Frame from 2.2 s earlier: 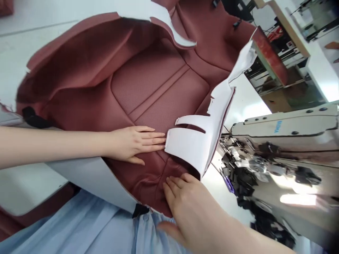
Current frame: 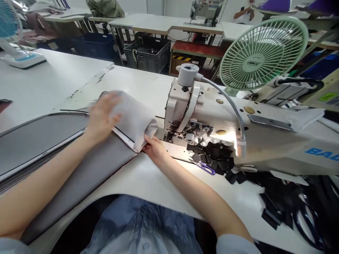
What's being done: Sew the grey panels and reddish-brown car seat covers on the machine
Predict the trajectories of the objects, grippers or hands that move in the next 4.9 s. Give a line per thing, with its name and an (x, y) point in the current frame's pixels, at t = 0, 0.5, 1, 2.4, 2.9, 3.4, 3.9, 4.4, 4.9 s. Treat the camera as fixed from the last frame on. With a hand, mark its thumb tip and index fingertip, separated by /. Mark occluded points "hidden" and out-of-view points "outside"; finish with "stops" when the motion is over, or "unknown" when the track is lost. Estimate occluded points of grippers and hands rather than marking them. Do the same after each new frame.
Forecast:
reddish-brown car seat cover with grey backing: (74, 152) (72, 150) (72, 169) (105, 138) (112, 136) (110, 138) (107, 138) (107, 137) (109, 135)
left hand: (120, 115)/(118, 102) (131, 151)/(133, 148) (146, 142)/(142, 148) (163, 127)/(163, 129) (164, 134)/(164, 134) (158, 144)/(162, 143) (159, 146)/(167, 142) (162, 146)/(164, 147) (159, 146)/(164, 146)
right hand: (143, 134)/(145, 136) (143, 133)/(143, 140) (139, 155)/(142, 152) (167, 150)/(166, 149) (170, 151)/(167, 151) (178, 150)/(176, 149) (196, 143)/(194, 143) (175, 149)/(171, 151) (173, 149)/(169, 147)

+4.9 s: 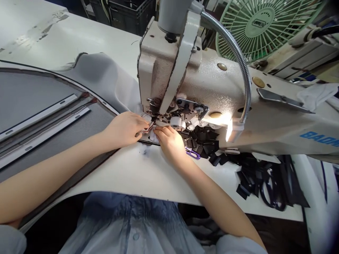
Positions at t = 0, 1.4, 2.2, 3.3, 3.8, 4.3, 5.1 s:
reddish-brown car seat cover with grey backing: (61, 120) (63, 118) (57, 122) (57, 121) (56, 121) (53, 151) (66, 176)
left hand: (140, 131)/(146, 130) (141, 138)/(149, 133) (138, 137)/(147, 133) (143, 131)/(147, 132) (147, 132)/(147, 128) (140, 113)/(131, 107) (145, 135)/(149, 130)
right hand: (157, 134)/(153, 131) (151, 138)/(155, 129) (156, 134)/(149, 130) (158, 133)/(153, 126) (159, 133)/(154, 124) (147, 143)/(146, 137) (154, 143)/(148, 131)

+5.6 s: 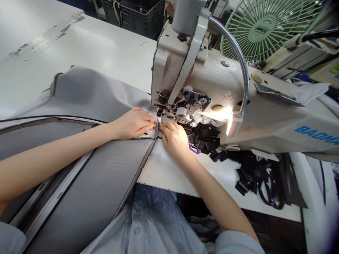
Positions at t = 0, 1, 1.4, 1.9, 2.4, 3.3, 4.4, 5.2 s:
reddish-brown car seat cover with grey backing: (79, 159) (77, 162) (79, 161) (80, 161) (77, 163) (82, 158) (86, 148) (99, 122)
left hand: (152, 126)/(155, 128) (151, 131)/(155, 129) (152, 131)/(155, 130) (151, 131)/(156, 130) (153, 133)/(149, 134) (153, 128)/(157, 126) (152, 121)/(157, 120) (151, 116)/(154, 119)
right hand: (163, 131)/(159, 130) (163, 128)/(162, 129) (162, 128)/(160, 128) (165, 131)/(158, 130) (159, 126)/(159, 129) (155, 142)/(154, 134) (157, 132)/(156, 124) (155, 135)/(153, 133)

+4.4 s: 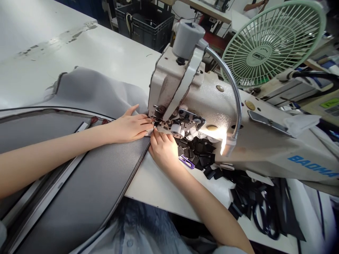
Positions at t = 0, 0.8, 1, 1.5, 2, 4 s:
reddish-brown car seat cover with grey backing: (74, 155) (93, 129) (89, 135) (82, 151) (113, 150) (57, 248)
left hand: (148, 131)/(153, 130) (146, 126)/(150, 129) (147, 128)/(152, 130) (147, 131)/(153, 130) (142, 134)/(149, 135) (137, 180)/(133, 164)
right hand: (152, 142)/(152, 133) (149, 145)/(147, 142) (149, 142)/(149, 142) (149, 142)/(149, 138) (271, 202)/(264, 189) outside

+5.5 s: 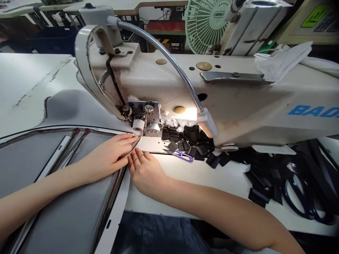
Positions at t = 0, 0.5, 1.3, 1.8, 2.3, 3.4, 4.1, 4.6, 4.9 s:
reddish-brown car seat cover with grey backing: (66, 173) (66, 174) (62, 177) (59, 178) (59, 181) (54, 172) (54, 160) (53, 165) (50, 165)
long white plastic retainer strip: (117, 212) (117, 210) (120, 212) (125, 210) (126, 235) (111, 241) (116, 227) (112, 239) (108, 236)
left hand: (129, 155)/(129, 159) (127, 156)/(134, 156) (133, 150)/(138, 148) (135, 146)/(138, 146) (132, 168)/(133, 155) (130, 154)/(138, 143) (135, 139)/(141, 131) (110, 207)/(112, 205) (106, 210)/(108, 216)
right hand: (130, 168)/(128, 156) (131, 165)/(129, 154) (133, 160)/(135, 155) (133, 166)/(134, 160) (135, 202)/(134, 192) (128, 200)/(130, 204) (133, 176)/(134, 174) (125, 215)/(123, 202) (116, 237)/(118, 228)

